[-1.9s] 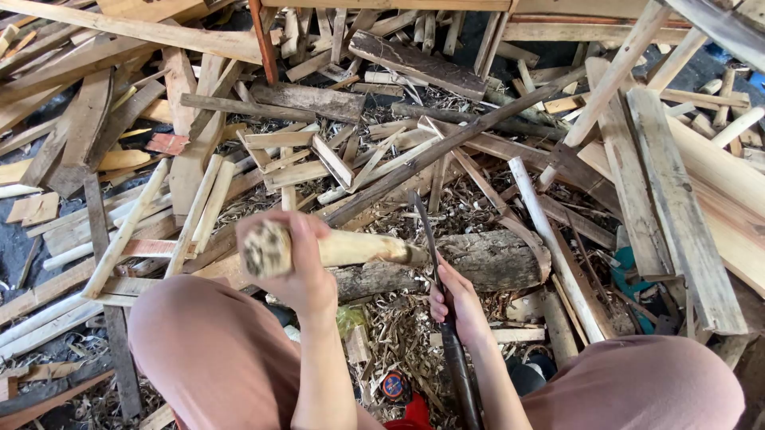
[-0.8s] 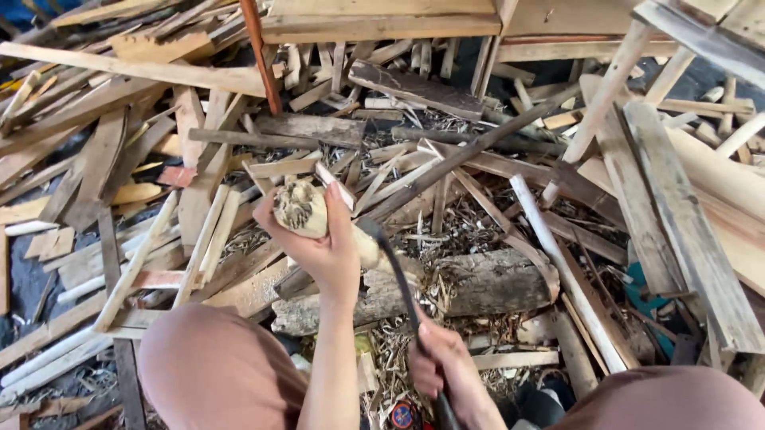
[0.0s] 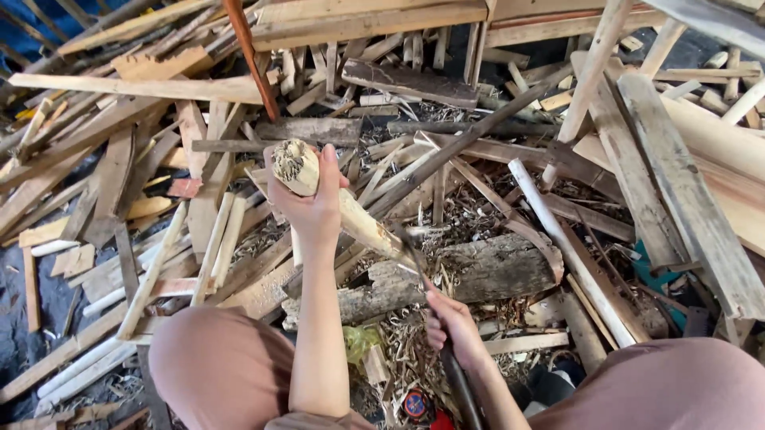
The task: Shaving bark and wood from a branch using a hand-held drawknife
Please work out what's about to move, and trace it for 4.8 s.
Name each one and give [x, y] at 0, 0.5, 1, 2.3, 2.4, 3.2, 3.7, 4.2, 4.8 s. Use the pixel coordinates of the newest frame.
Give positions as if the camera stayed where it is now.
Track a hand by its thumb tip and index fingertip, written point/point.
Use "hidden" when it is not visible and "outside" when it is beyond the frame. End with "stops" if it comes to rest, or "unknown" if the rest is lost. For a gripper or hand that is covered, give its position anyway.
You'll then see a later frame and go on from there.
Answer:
pale peeled branch: [347, 213] [347, 213] [340, 222] [346, 228] [348, 227] [333, 222] [334, 216] [335, 216] [331, 210]
dark long-handled curved knife: [435, 313] [438, 315] [418, 315] [422, 306] [410, 305] [401, 309] [412, 309] [427, 307] [421, 308]
left hand: [331, 152]/[310, 151] [327, 152]/[305, 150] [310, 181]/[273, 168] [314, 197]/[279, 163] [311, 197]/[283, 167] [296, 181]/[258, 170] [291, 168]/[262, 163] [286, 169]/[254, 161] [286, 164]/[240, 155]
right hand: [431, 297]/[419, 279] [436, 297]/[425, 282] [421, 312]/[404, 303] [422, 300]/[405, 295] [415, 321]/[399, 292] [405, 315]/[391, 291] [411, 305]/[394, 282] [420, 291]/[412, 274] [416, 288]/[401, 272]

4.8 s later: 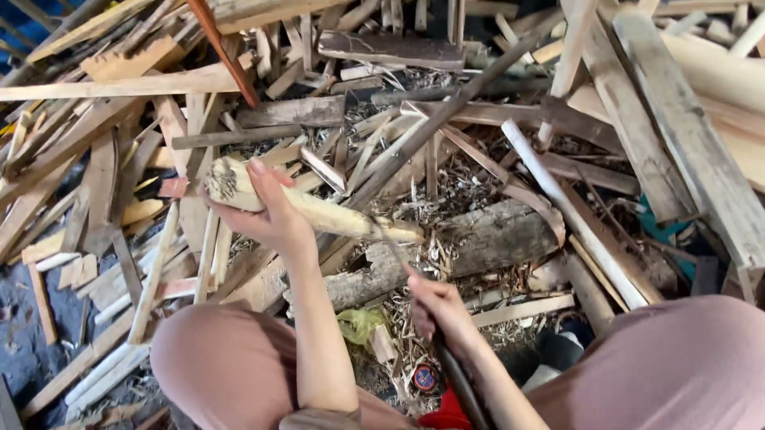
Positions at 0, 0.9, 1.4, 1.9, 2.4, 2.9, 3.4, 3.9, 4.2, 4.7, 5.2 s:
pale peeled branch: [313, 211] [310, 227] [307, 224] [321, 220] [309, 210] [321, 177] [322, 183] [327, 178] [334, 179] [330, 181] [292, 210]
dark long-handled curved knife: [421, 301] [427, 302] [427, 305] [417, 301] [407, 301] [430, 297] [440, 303] [448, 294] [428, 283] [433, 291] [414, 303]
left hand: [256, 166]/[206, 162] [227, 219]/[235, 195] [232, 204]/[229, 188] [269, 190]/[261, 179] [259, 172]/[245, 158] [275, 91]/[268, 86] [270, 91]/[262, 94] [277, 86]/[265, 89] [300, 113]/[302, 106] [306, 118]/[307, 107] [266, 124]/[255, 115]
right hand: [414, 282]/[399, 264] [421, 277]/[408, 261] [416, 275]/[419, 293] [414, 292]/[395, 298] [402, 299]/[408, 322] [425, 269]/[408, 263] [429, 270]/[426, 286] [444, 268]/[436, 276] [423, 276]/[407, 258] [433, 271]/[417, 272] [406, 296]/[400, 274]

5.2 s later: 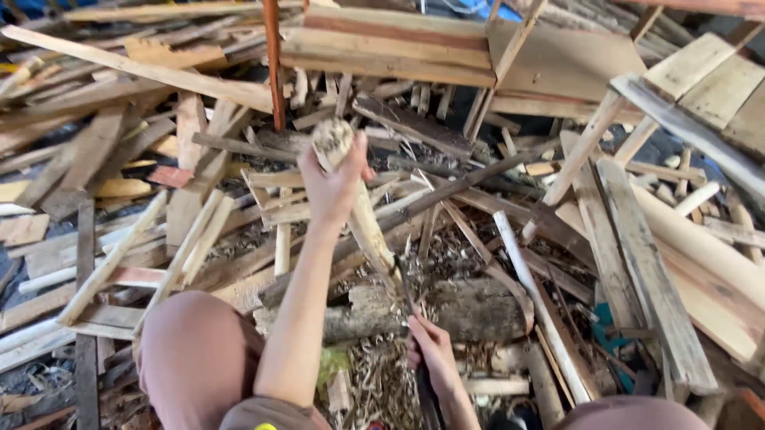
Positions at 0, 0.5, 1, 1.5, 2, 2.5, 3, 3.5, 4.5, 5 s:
pale peeled branch: [361, 213] [365, 210] [365, 211] [362, 224] [358, 217] [365, 218] [344, 199] [337, 225] [360, 219] [359, 216]
left hand: [368, 140]/[357, 132] [366, 149]/[359, 144] [358, 158]/[359, 153] [352, 171]/[347, 165] [343, 154]/[328, 146] [351, 152]/[340, 142] [304, 128]/[291, 123] [271, 184]/[294, 184] [331, 188]/[330, 176] [338, 164]/[309, 159]
right hand: [412, 323]/[406, 303] [407, 318]/[398, 341] [418, 329]/[411, 346] [413, 332]/[409, 356] [412, 334]/[408, 360] [409, 333]/[409, 355] [409, 329]/[408, 340] [410, 315]/[407, 336] [399, 329]/[396, 343] [393, 329]/[390, 350]

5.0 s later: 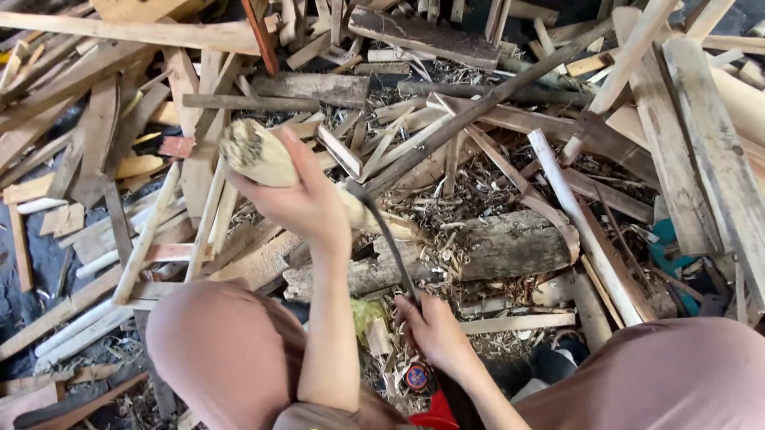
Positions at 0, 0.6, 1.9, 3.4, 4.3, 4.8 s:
pale peeled branch: [329, 197] [338, 199] [339, 171] [325, 173] stops
left hand: [288, 135]/[247, 135] [307, 134]/[262, 145] [300, 104]/[257, 86] [264, 116]/[273, 107] [249, 89]/[235, 118] [254, 94]/[230, 115]
right hand: [401, 302]/[400, 324] [417, 294]/[414, 319] [398, 289]/[398, 313] [391, 279]/[399, 300] [389, 289]/[401, 304] [398, 289]/[400, 310]

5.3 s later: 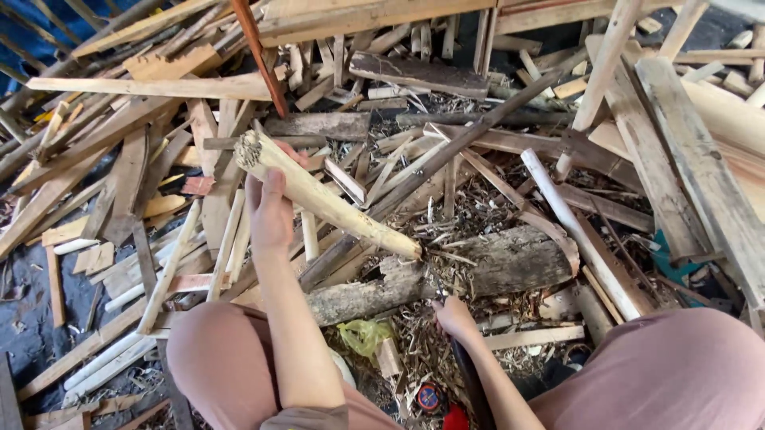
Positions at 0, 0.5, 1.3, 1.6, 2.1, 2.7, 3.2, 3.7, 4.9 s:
pale peeled branch: [326, 203] [335, 222] [331, 227] [337, 237] [332, 227] [327, 228] [291, 261] [283, 260] [298, 263]
dark long-handled curved knife: [445, 308] [424, 302] [410, 315] [418, 319] [418, 322] [441, 324] [410, 332] [407, 320] [423, 314]
left hand: [276, 168]/[284, 155] [300, 179]/[300, 182] [284, 205]/[288, 193] [284, 225]/[297, 209] [289, 222]/[305, 201] [302, 193]/[313, 183] [288, 250]/[298, 226] [283, 263]/[290, 236] [307, 264]/[302, 228]
right hand: [436, 303]/[436, 323] [407, 301]/[404, 306] [397, 317]/[392, 329] [395, 321]/[404, 340] [400, 320]/[398, 341] [434, 328]/[440, 327] [403, 336]/[400, 343] [400, 327]/[403, 333] [417, 318]/[422, 327]

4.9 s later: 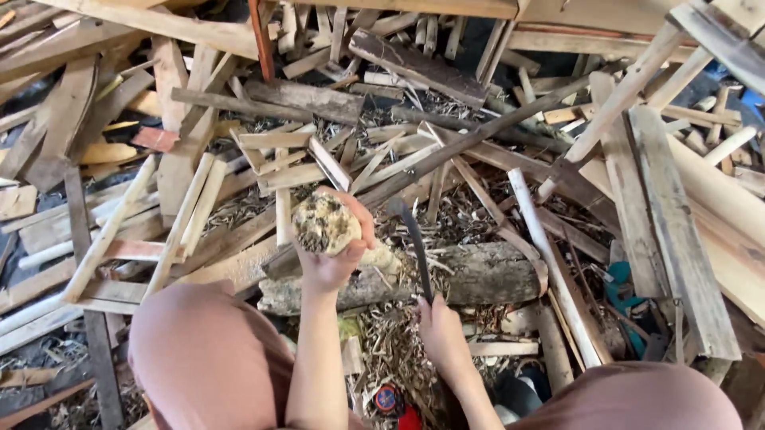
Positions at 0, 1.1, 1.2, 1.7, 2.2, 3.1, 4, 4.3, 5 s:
pale peeled branch: [353, 241] [388, 231] [394, 224] [373, 225] [372, 211] [383, 210] [391, 209] [393, 210] [379, 217]
dark long-handled curved knife: [429, 301] [429, 294] [450, 283] [455, 272] [446, 273] [425, 291] [412, 281] [428, 290] [431, 283]
left hand: [365, 244]/[357, 204] [382, 236]/[369, 201] [389, 235]/[384, 198] [345, 217]/[345, 194] [338, 184]/[339, 166] [358, 179]/[355, 160] [350, 216]/[361, 190] [348, 215]/[358, 189] [309, 235]/[342, 196]
right hand: [424, 305]/[426, 313] [423, 298]/[430, 294] [442, 293]/[451, 283] [440, 272]/[445, 274] [435, 272]/[442, 274] [424, 298]/[426, 292] [418, 299]/[421, 292] [433, 303]/[432, 301] [429, 286]/[433, 286]

